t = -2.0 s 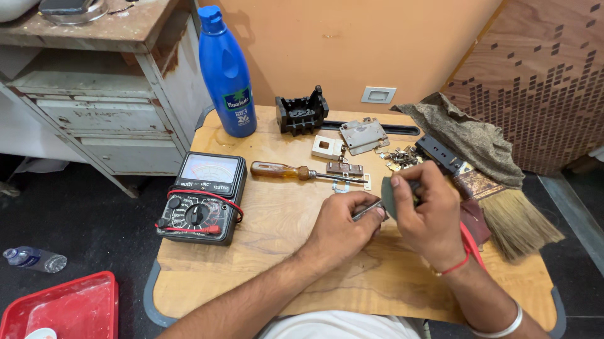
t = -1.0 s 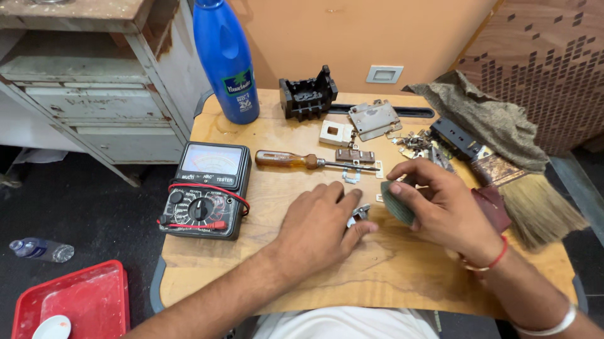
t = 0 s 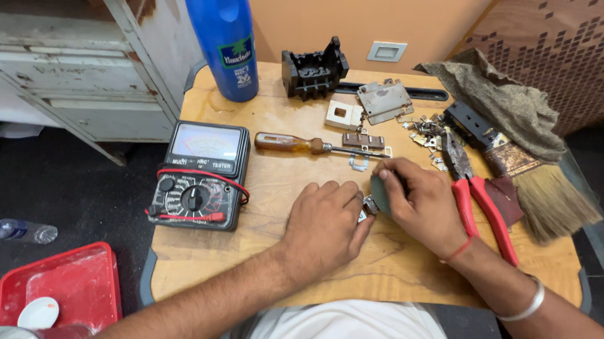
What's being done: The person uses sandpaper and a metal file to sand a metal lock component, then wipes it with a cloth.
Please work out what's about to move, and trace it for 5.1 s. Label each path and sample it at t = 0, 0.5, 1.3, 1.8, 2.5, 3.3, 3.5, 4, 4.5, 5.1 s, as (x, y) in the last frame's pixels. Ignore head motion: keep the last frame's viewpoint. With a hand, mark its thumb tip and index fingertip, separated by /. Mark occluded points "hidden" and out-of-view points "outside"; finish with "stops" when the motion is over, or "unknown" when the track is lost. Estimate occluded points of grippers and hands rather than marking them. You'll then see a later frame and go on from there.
green sandpaper piece: (379, 193) (383, 194) (379, 191) (398, 179) (376, 198) (380, 191) (381, 200) (382, 190) stops
left hand: (369, 224)/(357, 212) (368, 224)/(357, 212) (368, 224)/(358, 212) (372, 222)/(358, 208) (370, 239)/(355, 197) (374, 226)/(358, 190) stops
right hand: (381, 170)/(377, 169) (387, 170)/(382, 166) (387, 173)/(383, 169) (411, 157)/(406, 154) (382, 177)/(381, 172) (389, 169)/(383, 169) (386, 172)/(379, 171) (389, 168)/(383, 166) (391, 168)/(384, 166) (392, 172)/(387, 169)

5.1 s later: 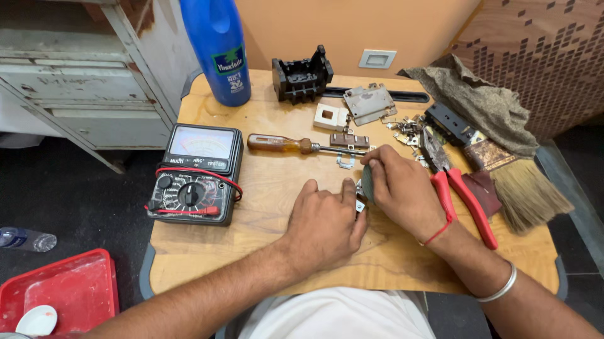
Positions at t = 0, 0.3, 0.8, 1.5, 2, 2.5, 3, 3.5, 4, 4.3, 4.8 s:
green sandpaper piece: (367, 183) (367, 184) (371, 196) (367, 186) (371, 187) (369, 195) (370, 189) (367, 184) stops

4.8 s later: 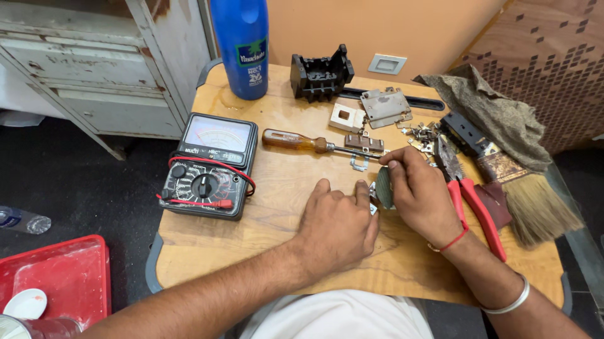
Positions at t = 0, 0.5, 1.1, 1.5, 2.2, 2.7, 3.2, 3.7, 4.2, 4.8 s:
green sandpaper piece: (384, 187) (382, 196) (380, 190) (387, 190) (385, 202) (390, 193) (390, 192) (412, 180) (400, 195) (404, 187)
left hand: (373, 221)/(359, 185) (371, 222)/(359, 186) (370, 220)/(358, 186) (370, 220)/(367, 188) (361, 217)/(363, 191) (368, 218)/(366, 189) (372, 220)/(363, 198) (361, 232)/(366, 184) (376, 235)/(352, 202) (348, 210)/(362, 191)
right hand: (394, 163)/(388, 161) (393, 168)/(384, 167) (389, 166)/(380, 166) (393, 165)/(386, 166) (391, 177)/(382, 178) (397, 175)/(389, 175) (395, 172)/(388, 170) (415, 166)/(412, 152) (398, 184)/(392, 173) (411, 183)/(405, 161)

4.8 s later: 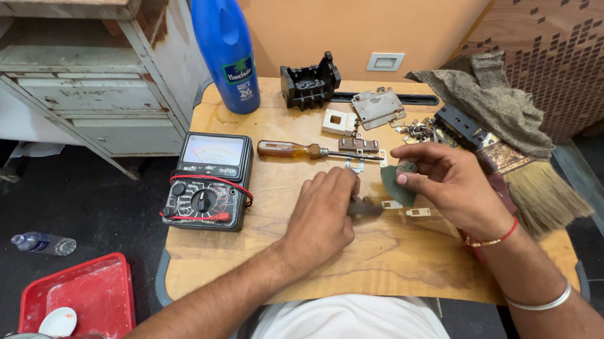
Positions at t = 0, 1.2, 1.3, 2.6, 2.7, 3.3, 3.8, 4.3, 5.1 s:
green sandpaper piece: (397, 184) (398, 189) (396, 190) (374, 203) (383, 190) (387, 192) (376, 200) stops
laminated metal lock component: (364, 209) (370, 205) (369, 205) (353, 200) (356, 199) (358, 199) (352, 200) stops
left hand: (341, 211)/(353, 191) (363, 220)/(359, 200) (363, 218)/(358, 200) (351, 213)/(347, 200) (350, 214)/(347, 201) (352, 214)/(347, 203) (351, 214)/(345, 203) (351, 213)/(345, 200) (353, 211)/(349, 197)
right hand: (403, 179)/(396, 157) (402, 172)/(390, 168) (401, 176)/(389, 170) (371, 225)/(367, 177) (374, 217)/(371, 175) (374, 213)/(376, 175) (370, 217)/(371, 178) (375, 220)/(372, 178) (366, 225)/(374, 172)

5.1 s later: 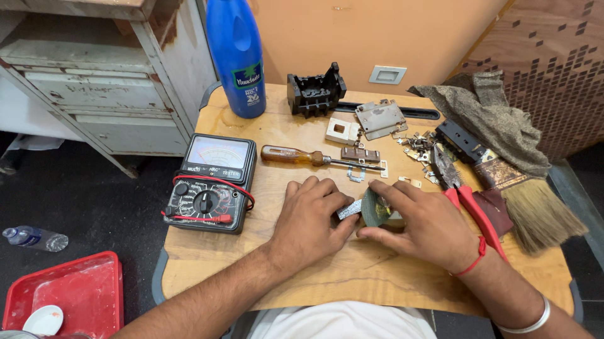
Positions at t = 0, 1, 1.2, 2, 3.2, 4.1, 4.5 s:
green sandpaper piece: (377, 208) (405, 174) (387, 192) (360, 203) (372, 191) (363, 204) (362, 211)
right hand: (366, 234)/(375, 182) (405, 181)/(400, 177) (393, 192)/(380, 174) (373, 181)/(364, 171) (380, 178)/(370, 171) (371, 186)/(361, 182) (369, 187)/(360, 180)

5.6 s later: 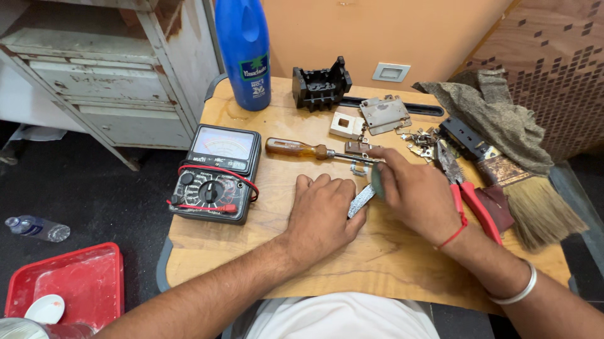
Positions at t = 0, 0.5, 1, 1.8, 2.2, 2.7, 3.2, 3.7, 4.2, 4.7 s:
green sandpaper piece: (377, 181) (374, 188) (375, 192) (373, 189) (373, 183) (368, 197) (368, 193) (370, 179) (368, 195) (371, 182)
right hand: (378, 173)/(374, 162) (376, 178)/(383, 172) (378, 174)/(384, 171) (377, 181)/(386, 176) (380, 173)/(391, 170) (374, 182)/(383, 178) (377, 175)/(387, 170) stops

